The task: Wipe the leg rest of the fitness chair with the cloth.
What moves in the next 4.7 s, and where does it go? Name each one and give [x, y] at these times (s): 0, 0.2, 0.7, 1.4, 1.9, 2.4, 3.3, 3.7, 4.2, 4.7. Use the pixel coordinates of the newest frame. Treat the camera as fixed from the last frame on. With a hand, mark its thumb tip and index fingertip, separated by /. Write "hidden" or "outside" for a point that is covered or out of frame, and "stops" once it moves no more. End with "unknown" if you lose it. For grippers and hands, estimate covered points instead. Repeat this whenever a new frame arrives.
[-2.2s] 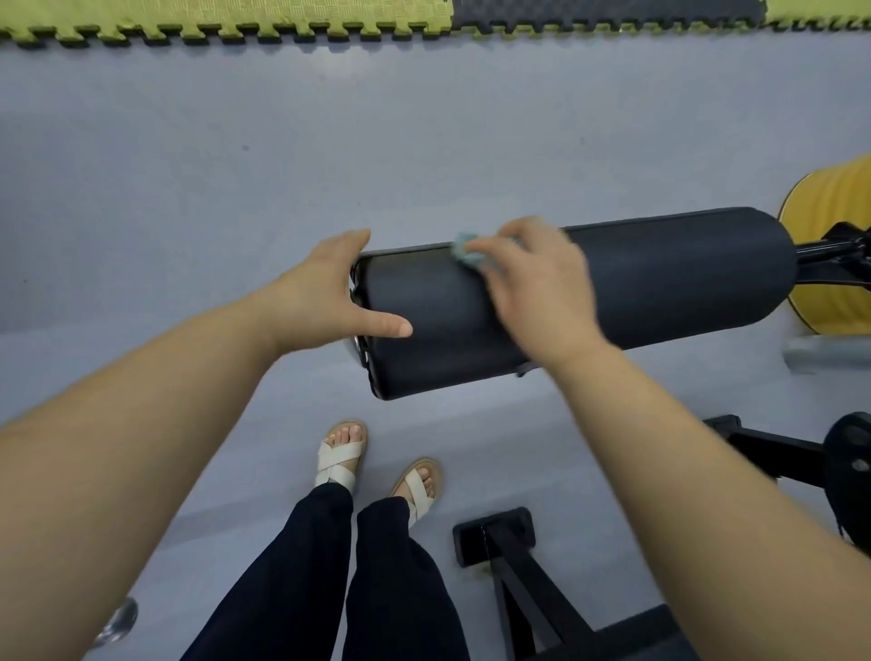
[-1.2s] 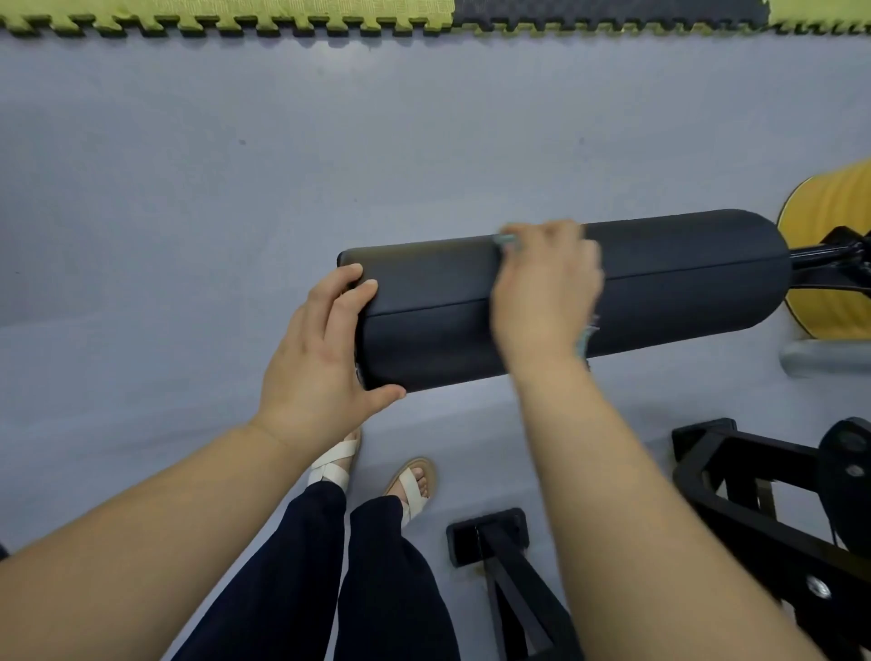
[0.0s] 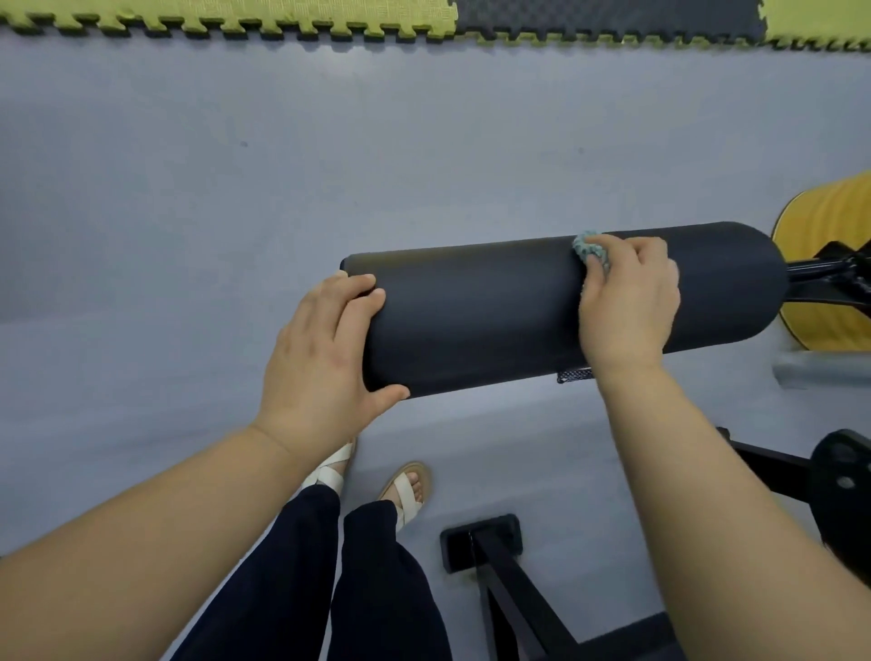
light blue cleaning cloth: [596, 256] [470, 307] [638, 264] [622, 253] [721, 241] [763, 240] [628, 309] [740, 245] [683, 254] [582, 304]
black padded leg roller: [569, 304] [571, 305] [567, 299] [569, 296] [573, 293] [589, 303] [570, 318] [570, 315] stops
left hand: [399, 398]/[374, 299] [409, 386]/[379, 308] [479, 354]/[465, 288] [556, 329]/[542, 257] [618, 322]/[581, 255] [617, 329]/[576, 242] [596, 340]/[578, 266] [575, 327]/[540, 229] [550, 352]/[532, 273] [515, 365]/[511, 336]
right hand: [597, 252]/[595, 238] [436, 274]/[429, 265] [633, 274]/[631, 257] [623, 264]/[612, 259] [713, 252]/[700, 246] [769, 242]/[752, 236] [602, 276]/[584, 258] [751, 251]/[741, 235] [689, 262]/[679, 245] [539, 282]/[527, 271]

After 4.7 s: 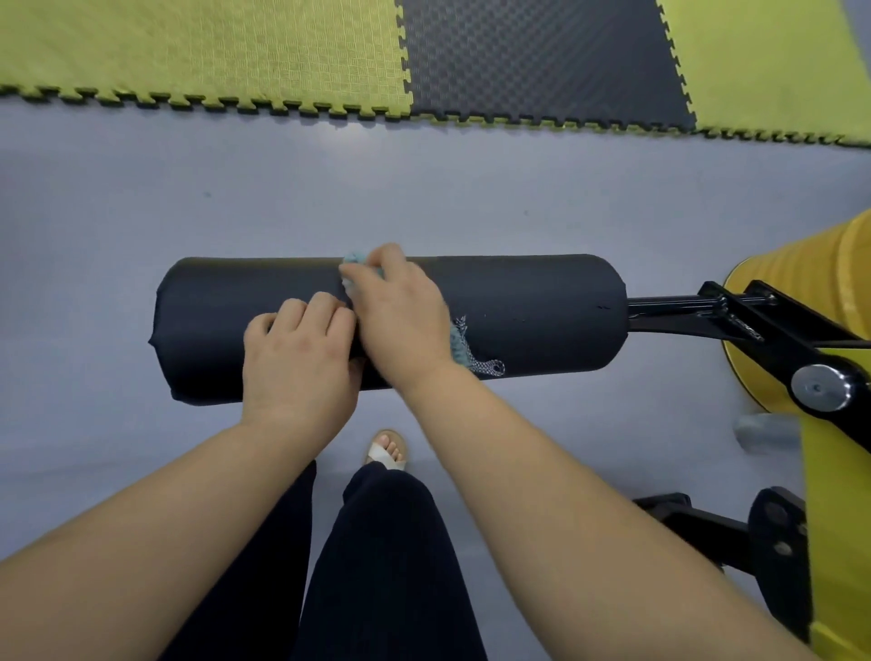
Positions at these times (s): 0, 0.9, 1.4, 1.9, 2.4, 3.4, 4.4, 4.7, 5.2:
light blue cleaning cloth: [408, 313] [521, 271] [429, 306] [531, 309] [587, 315] [377, 327] [566, 311] [512, 296] [571, 321]
left hand: [341, 371]/[332, 339] [373, 348]/[350, 269] [366, 367]/[346, 291] [394, 338]/[350, 289] [396, 349]/[346, 251] [333, 357]/[325, 296] [386, 341]/[371, 247] [383, 360]/[369, 269] [347, 412]/[358, 333]
right hand: [358, 287]/[353, 279] [523, 274]/[513, 268] [376, 276]/[373, 278] [492, 249]/[487, 241] [589, 264]/[582, 251] [350, 308]/[338, 292] [561, 267]/[551, 257] [477, 237]/[472, 229] [571, 251]/[564, 243]

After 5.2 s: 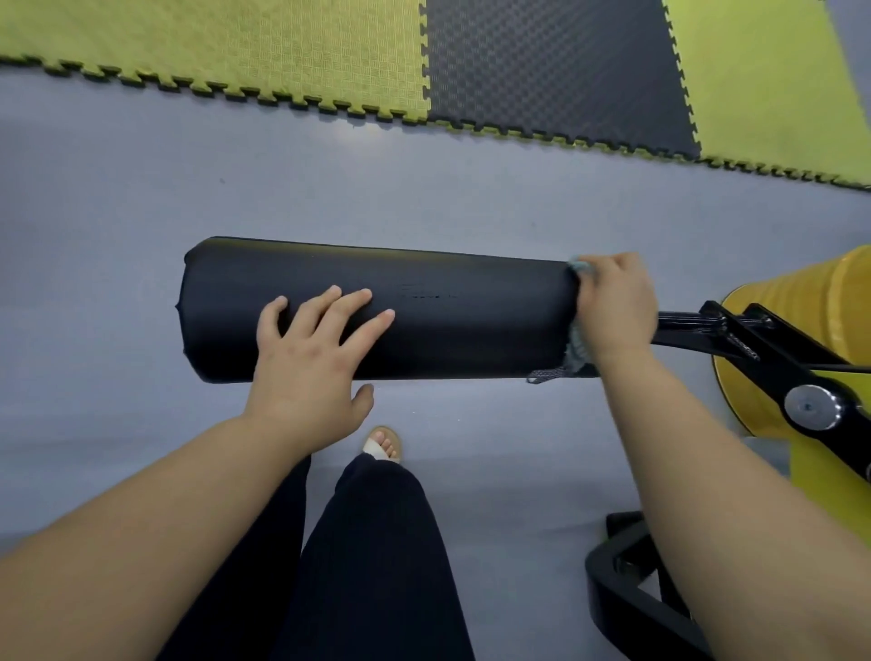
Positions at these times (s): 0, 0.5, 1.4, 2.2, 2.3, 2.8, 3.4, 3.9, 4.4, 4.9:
light blue cleaning cloth: [580, 327] [320, 316] [236, 268] [497, 292] [477, 292] [437, 283] [425, 295] [579, 312] [521, 313] [589, 292]
black padded leg roller: [406, 313] [422, 314] [433, 318] [415, 318] [415, 318] [420, 313] [410, 315] stops
left hand: [361, 398]/[377, 322] [238, 303]/[214, 255] [181, 300]/[210, 257] [401, 287]/[416, 287] [420, 254]/[438, 252] [379, 289]/[381, 251] [380, 319]/[378, 250] [390, 325]/[381, 248] stops
right hand: [585, 260]/[578, 252] [279, 291]/[266, 280] [268, 292]/[246, 279] [553, 264]/[566, 234] [522, 277]/[520, 243] [431, 287]/[433, 281] [425, 288]/[421, 280] [554, 276]/[565, 242] [466, 264]/[464, 242] [608, 270]/[597, 247]

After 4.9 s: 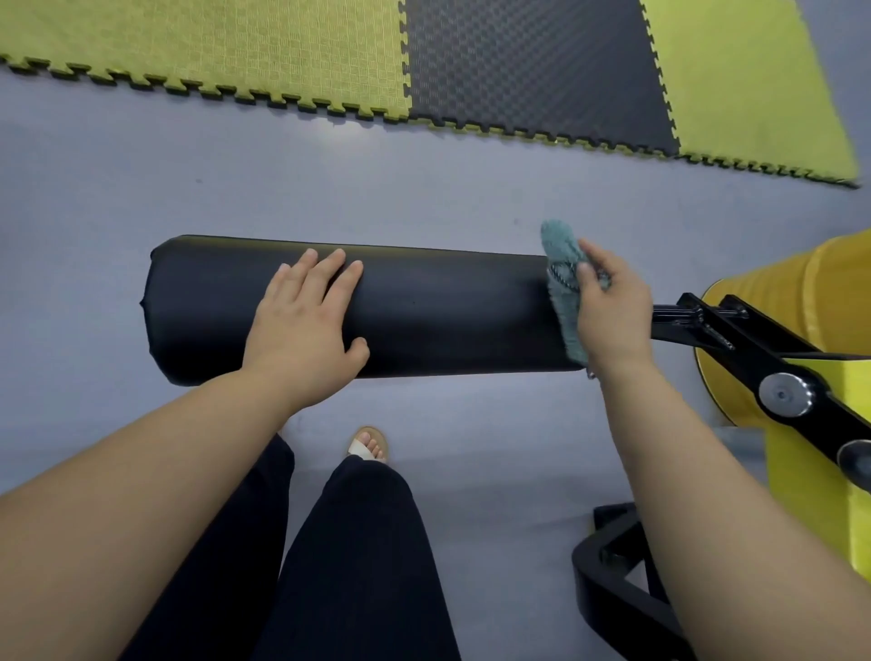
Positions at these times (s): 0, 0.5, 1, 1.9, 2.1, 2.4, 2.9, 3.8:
light blue cleaning cloth: [566, 286] [481, 307] [442, 304] [375, 274] [475, 319] [553, 317] [436, 315] [459, 318]
black padded leg roller: [381, 311] [383, 312] [379, 311] [377, 311] [380, 311] [379, 311] [389, 309] [410, 310]
left hand: [366, 323]/[354, 245] [370, 328]/[354, 246] [366, 330]/[353, 248] [337, 412]/[341, 317] [340, 401]/[341, 337] [300, 325]/[247, 260] [222, 290]/[168, 239] [160, 292]/[144, 255]
right hand: [583, 263]/[573, 241] [443, 278]/[463, 256] [443, 277]/[438, 246] [361, 295]/[349, 261] [479, 321]/[472, 269] [566, 291]/[564, 268] [453, 297]/[432, 264] [477, 287]/[458, 261]

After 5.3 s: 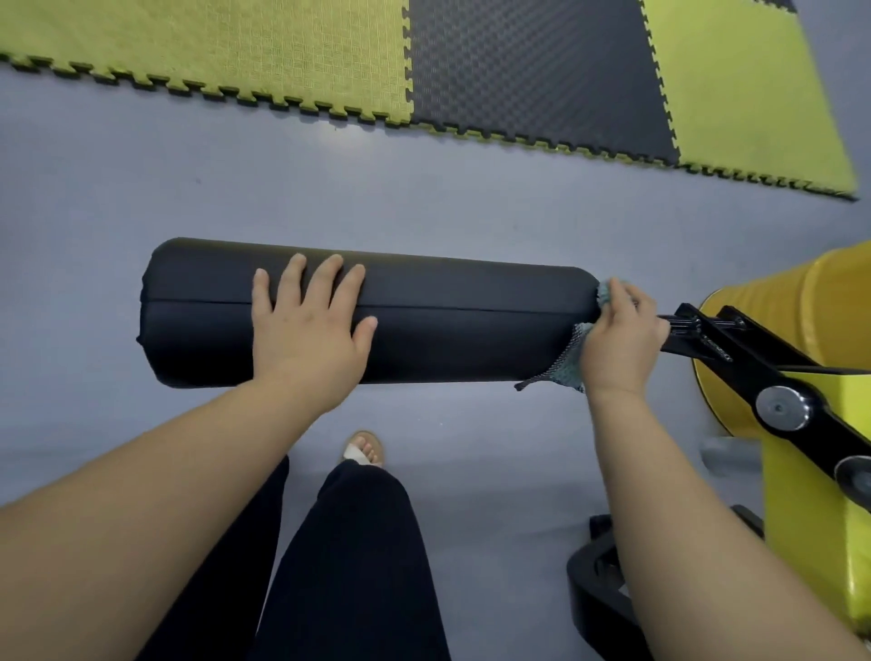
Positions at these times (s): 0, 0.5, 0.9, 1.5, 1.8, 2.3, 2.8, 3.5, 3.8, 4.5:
light blue cleaning cloth: [582, 341] [429, 327] [506, 307] [380, 326] [426, 301] [476, 322] [182, 238] [488, 317] [324, 304] [376, 288]
black padded leg roller: [376, 318] [383, 318] [382, 316] [395, 319] [391, 320] [397, 318] [406, 321] [383, 319] [389, 316] [394, 318]
left hand: [370, 309]/[354, 252] [322, 373]/[321, 334] [245, 317]/[201, 265] [150, 299]/[151, 255] [214, 297]/[190, 233] [231, 381]/[215, 308] [178, 368]/[183, 340] [318, 329]/[299, 264] [290, 375]/[289, 303] [282, 384]/[285, 332]
right hand: [617, 305]/[614, 279] [446, 317]/[422, 283] [518, 286]/[504, 265] [400, 309]/[371, 272] [436, 286]/[422, 259] [480, 273]/[467, 249] [179, 271]/[151, 230] [514, 269]/[501, 245] [329, 311]/[309, 264] [332, 242]/[315, 218]

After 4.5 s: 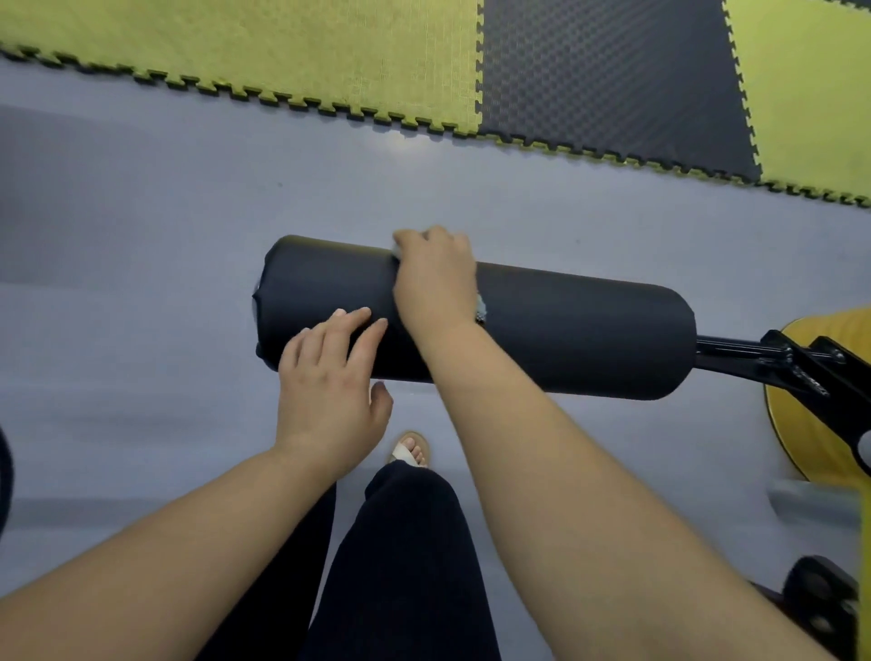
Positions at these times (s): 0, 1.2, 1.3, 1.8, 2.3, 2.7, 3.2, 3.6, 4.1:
light blue cleaning cloth: [456, 293] [566, 345] [641, 355] [357, 349] [404, 270] [475, 330] [376, 304] [647, 355] [557, 321]
black padded leg roller: [475, 323] [463, 324] [465, 324] [472, 327] [489, 326] [483, 326] [468, 324] stops
left hand: [369, 377]/[372, 329] [400, 361]/[395, 294] [408, 359]/[399, 287] [322, 313]/[344, 262] [265, 314]/[274, 260] [288, 344]/[265, 293] [353, 335]/[353, 275] [426, 338]/[433, 269] [370, 379]/[378, 317]
right hand: [420, 247]/[404, 224] [587, 330]/[570, 299] [658, 342]/[654, 315] [376, 349]/[358, 320] [397, 299]/[378, 265] [498, 305]/[474, 277] [374, 285]/[361, 252] [678, 322]/[674, 294] [589, 286]/[593, 246]

